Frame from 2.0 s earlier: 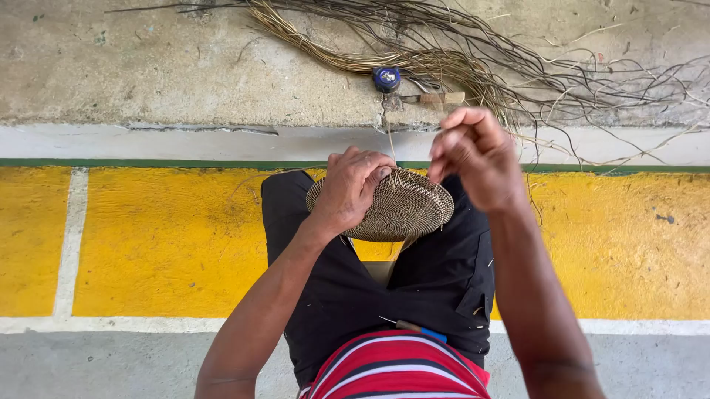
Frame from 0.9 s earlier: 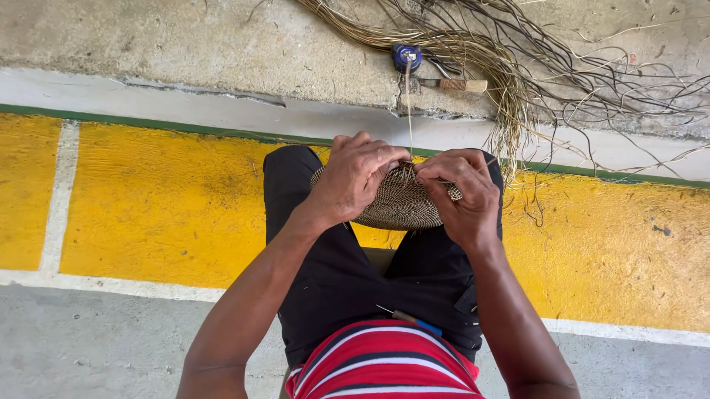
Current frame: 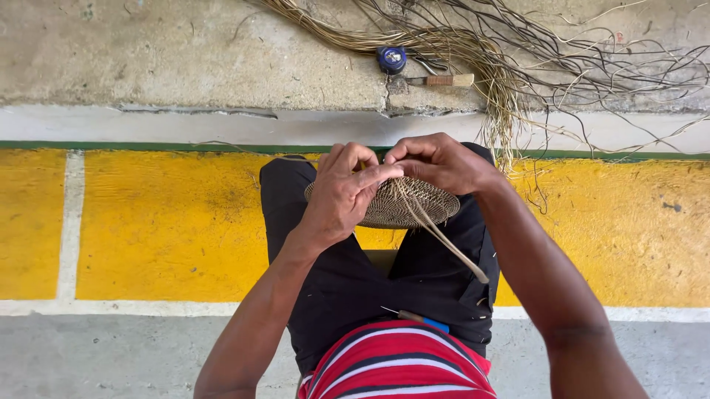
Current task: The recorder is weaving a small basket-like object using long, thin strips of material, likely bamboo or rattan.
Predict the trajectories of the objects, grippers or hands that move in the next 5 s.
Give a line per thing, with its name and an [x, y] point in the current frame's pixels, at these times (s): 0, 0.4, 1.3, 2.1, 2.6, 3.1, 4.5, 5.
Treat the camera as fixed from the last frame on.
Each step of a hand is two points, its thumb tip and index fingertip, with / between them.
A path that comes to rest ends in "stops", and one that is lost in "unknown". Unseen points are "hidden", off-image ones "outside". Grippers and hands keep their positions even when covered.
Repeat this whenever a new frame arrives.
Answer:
thin pale weaving strip: [435, 231] [408, 217] [394, 134] [458, 179] [508, 213] hidden [399, 133] [407, 133]
left hand: [383, 185]/[403, 171] [386, 184]/[400, 174] [387, 178]/[402, 170] [398, 168]/[405, 163] [405, 166]/[416, 161] [408, 163]/[415, 161] [417, 160]/[410, 162] [402, 167]/[402, 162]
right hand: [401, 165]/[390, 163] [411, 114]/[398, 114] [405, 131]/[397, 126] unknown

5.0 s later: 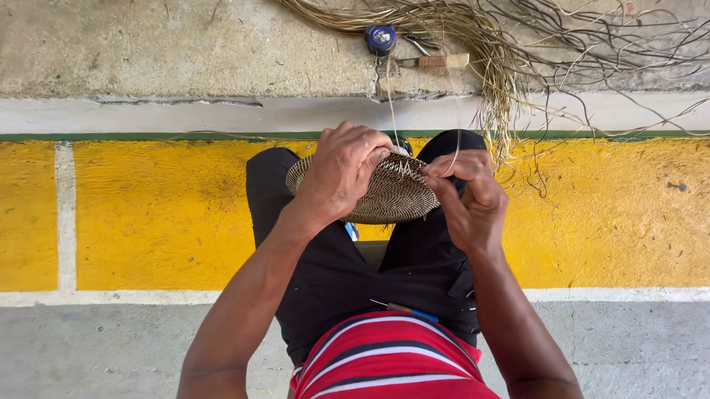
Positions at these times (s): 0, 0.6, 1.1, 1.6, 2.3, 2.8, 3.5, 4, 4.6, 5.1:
round woven basket: [366, 187] [369, 189] [369, 191] [365, 199] [373, 200] [369, 203] stops
thin pale weaving strip: [394, 120] [401, 112] [401, 110] [397, 177] [428, 256] [412, 229] [388, 145] [395, 135] [404, 145] [402, 256]
left hand: [390, 156]/[390, 150] [386, 160]/[385, 156] [386, 162]/[385, 157] [387, 185]/[387, 178] [378, 198]/[407, 187] [381, 187]/[403, 177] [385, 186]/[404, 176] [382, 179]/[399, 174] [385, 167]/[393, 161] [394, 170]/[389, 170]
right hand: [427, 180]/[435, 176] [415, 175]/[429, 172] [403, 175]/[414, 173] [400, 153]/[397, 147] [401, 169]/[393, 168] [408, 142]/[395, 140] [411, 153]/[406, 142] outside/[391, 11] [640, 24]/[582, 30] [399, 191]/[399, 179]

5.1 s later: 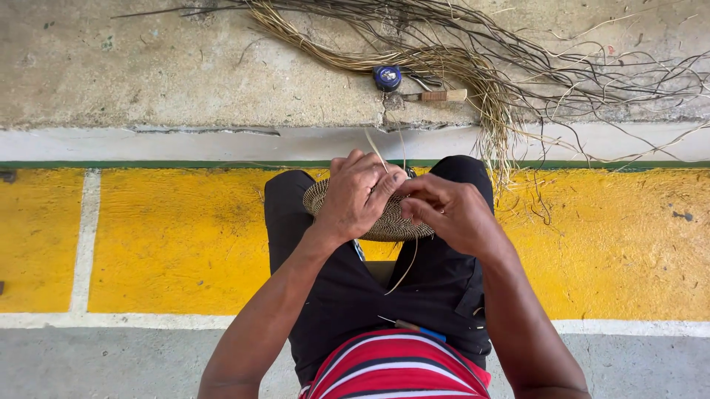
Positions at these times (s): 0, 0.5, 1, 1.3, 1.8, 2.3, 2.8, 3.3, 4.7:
thin pale weaving strip: [410, 260] [403, 151] [405, 132] [422, 141] [436, 265] [424, 230] hidden hidden [434, 262]
left hand: [402, 178]/[397, 180] [399, 176]/[401, 177] [388, 182]/[401, 170] [390, 184]/[403, 172] [391, 194]/[409, 187] [390, 191]/[404, 180] [388, 186]/[401, 180] [383, 182]/[396, 173] [387, 189]/[403, 174]
right hand: [407, 199]/[406, 188] [457, 211]/[459, 203] [410, 194]/[415, 189] [403, 193]/[404, 185] [406, 163]/[402, 165] [408, 168]/[402, 167] unknown

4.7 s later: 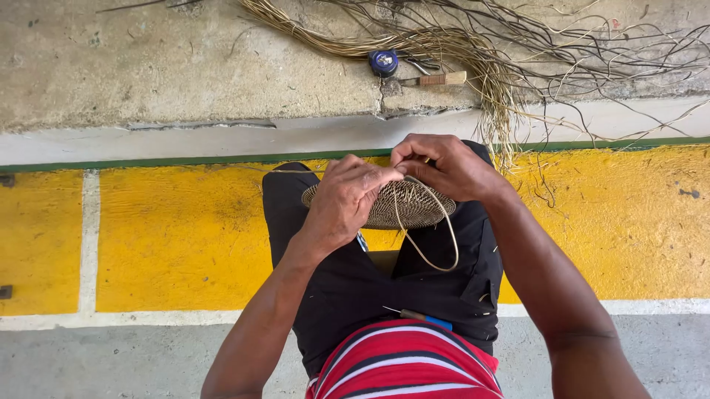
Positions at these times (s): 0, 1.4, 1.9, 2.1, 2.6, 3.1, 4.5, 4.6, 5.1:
thin pale weaving strip: [435, 260] [451, 107] [408, 140] [409, 138] [426, 201] [416, 251] [399, 156] [397, 144] [401, 133]
left hand: [385, 188]/[400, 173] [384, 178]/[393, 170] [379, 176]/[395, 163] [379, 178]/[395, 163] [383, 179]/[397, 164] [383, 186]/[395, 175] [379, 174]/[385, 166] [377, 176]/[386, 167] [373, 173]/[389, 158]
right hand: [401, 169]/[398, 164] outside [405, 187]/[410, 180] [400, 187]/[404, 180] [400, 187]/[404, 179] [397, 170]/[392, 163] unknown

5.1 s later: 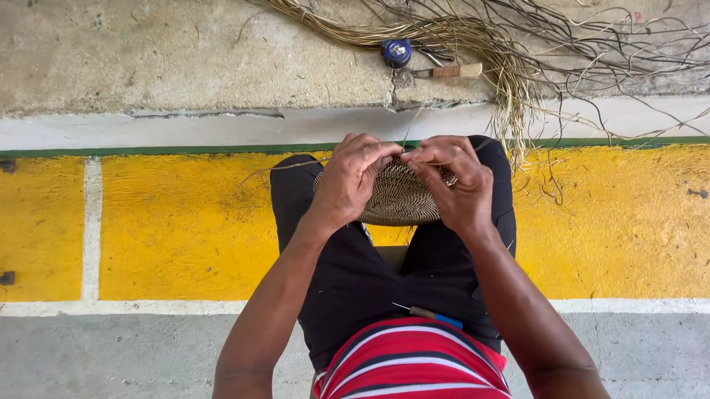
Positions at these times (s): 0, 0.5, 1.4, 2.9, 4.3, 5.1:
round woven basket: [388, 190] [386, 192] [398, 205] [385, 209] [385, 193] [395, 195]
thin pale weaving strip: [413, 124] [414, 126] [401, 157] [418, 248] [442, 166] [455, 203]
left hand: [382, 165]/[398, 149] [384, 162]/[399, 146] [393, 197]/[407, 182] [401, 231]/[377, 228] [410, 175]/[417, 166] [401, 180]/[420, 169]
right hand: [411, 167]/[415, 159] [408, 165]/[410, 157] [422, 115]/[416, 113] [419, 230]/[414, 222] [438, 147]/[439, 146] [440, 150]/[418, 138]

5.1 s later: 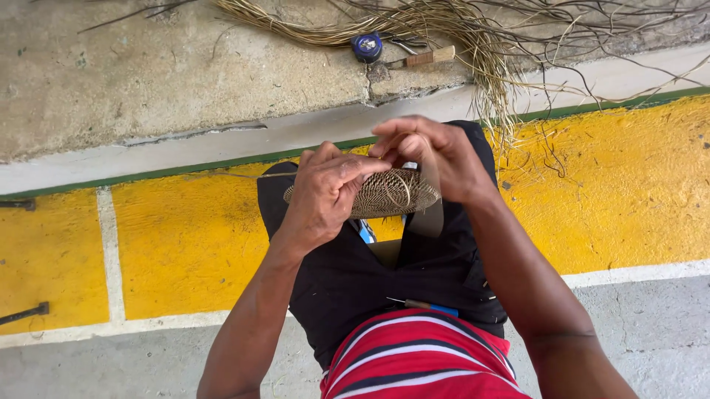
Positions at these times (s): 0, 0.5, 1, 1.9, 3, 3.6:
thin pale weaving strip: [424, 194] [382, 121] [404, 112] [385, 124] [367, 124] [387, 124]
left hand: [368, 176]/[385, 163] [372, 168]/[387, 157] [363, 160]/[375, 150] [368, 162]/[377, 147] [366, 168]/[378, 157] [371, 167]/[377, 156]
right hand: [399, 141]/[378, 131] [371, 10]/[368, 32] outside/[534, 26] [390, 161]/[395, 154] [391, 82]/[391, 85] [386, 114]/[405, 130]

